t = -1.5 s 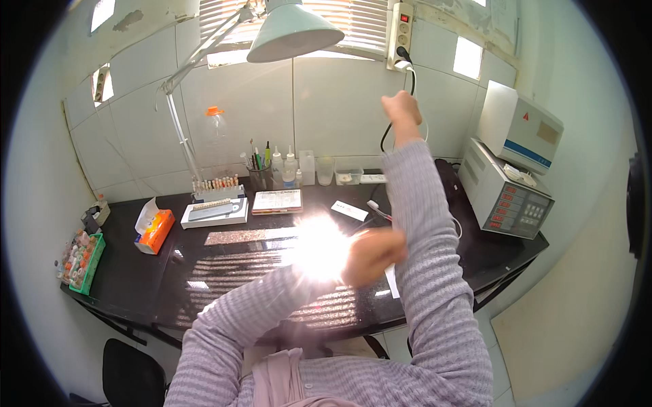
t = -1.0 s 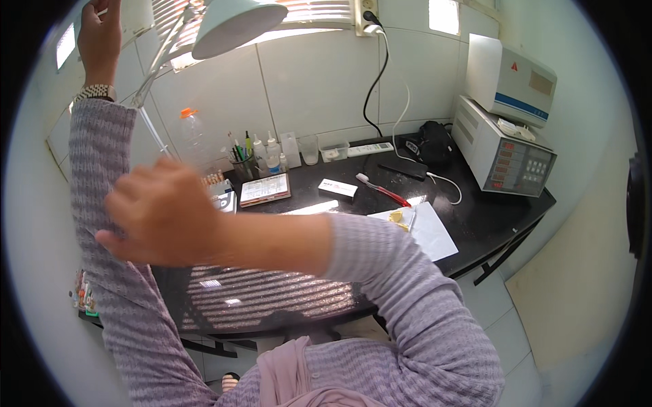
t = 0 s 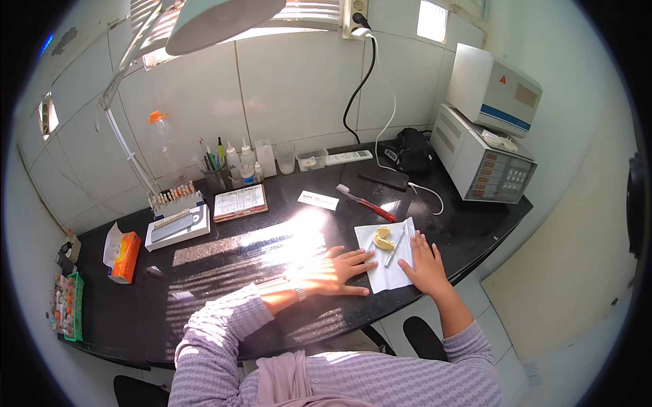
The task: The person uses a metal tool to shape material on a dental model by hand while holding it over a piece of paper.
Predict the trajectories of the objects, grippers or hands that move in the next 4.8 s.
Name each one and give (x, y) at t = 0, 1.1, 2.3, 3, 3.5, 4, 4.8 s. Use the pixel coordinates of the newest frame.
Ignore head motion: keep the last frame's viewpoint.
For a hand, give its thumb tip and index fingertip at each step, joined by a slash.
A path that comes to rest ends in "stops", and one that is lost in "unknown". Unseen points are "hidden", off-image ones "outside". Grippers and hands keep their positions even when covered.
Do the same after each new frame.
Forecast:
white paper sheet: (390, 255) (279, 258) (288, 265) stops
yellow dental model: (383, 239) (256, 239) (258, 245) (253, 241) (247, 225) (233, 212) (236, 212)
metal carving tool: (394, 247) (263, 237) (277, 260) (271, 247) (282, 195) (263, 205) (247, 209)
left hand: (366, 296)/(376, 261) (252, 283)/(251, 256) (270, 257)/(259, 233) (275, 262)/(269, 241) (268, 272)/(263, 243) (270, 258)/(262, 230) (275, 263)/(271, 242)
right hand: (398, 263)/(414, 237) (300, 260)/(300, 228) (300, 253)/(290, 249) (308, 268)/(294, 263) (322, 222)/(322, 218) (300, 228)/(292, 229) (294, 251)/(289, 242)

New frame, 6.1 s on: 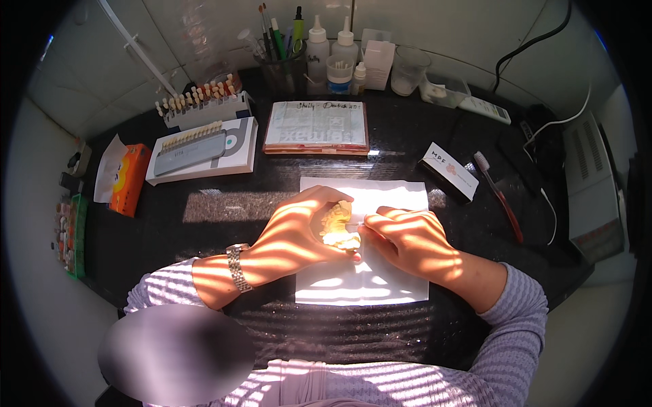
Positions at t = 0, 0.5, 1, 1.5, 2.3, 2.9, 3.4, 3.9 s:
right hand: (365, 238)/(371, 233) (369, 236)/(371, 232) (370, 235)/(370, 229) (370, 234)/(370, 226) (374, 232)/(372, 222) (373, 240)/(374, 232) (369, 238)/(371, 233) (376, 227)/(379, 220)

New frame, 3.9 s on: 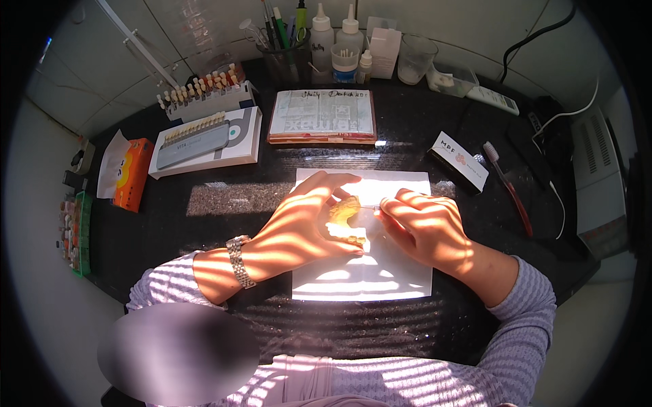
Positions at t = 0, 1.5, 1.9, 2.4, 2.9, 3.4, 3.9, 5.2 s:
right hand: (383, 218)/(387, 211) (380, 220)/(384, 215) (380, 219)/(383, 214) (380, 221)/(383, 214) (382, 224)/(382, 210) (381, 246)/(378, 210) (378, 252)/(375, 213) (385, 229)/(386, 216)

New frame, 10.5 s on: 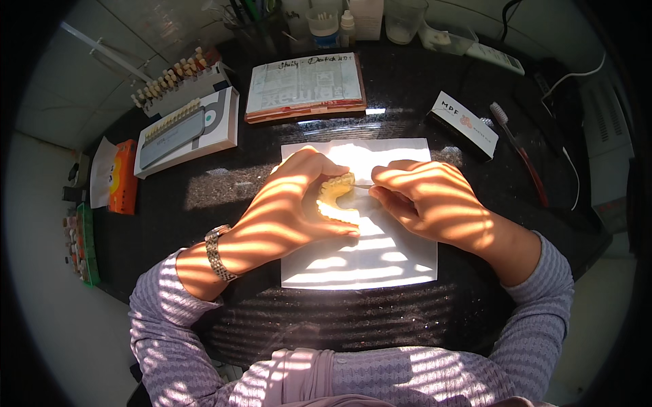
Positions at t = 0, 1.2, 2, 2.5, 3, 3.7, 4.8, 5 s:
right hand: (379, 196)/(383, 189) (386, 203)/(374, 185) (381, 199)/(379, 187) (382, 201)/(374, 186) (382, 197)/(375, 184) (378, 195)/(370, 182) (382, 197)/(378, 186) (383, 200)/(377, 188)

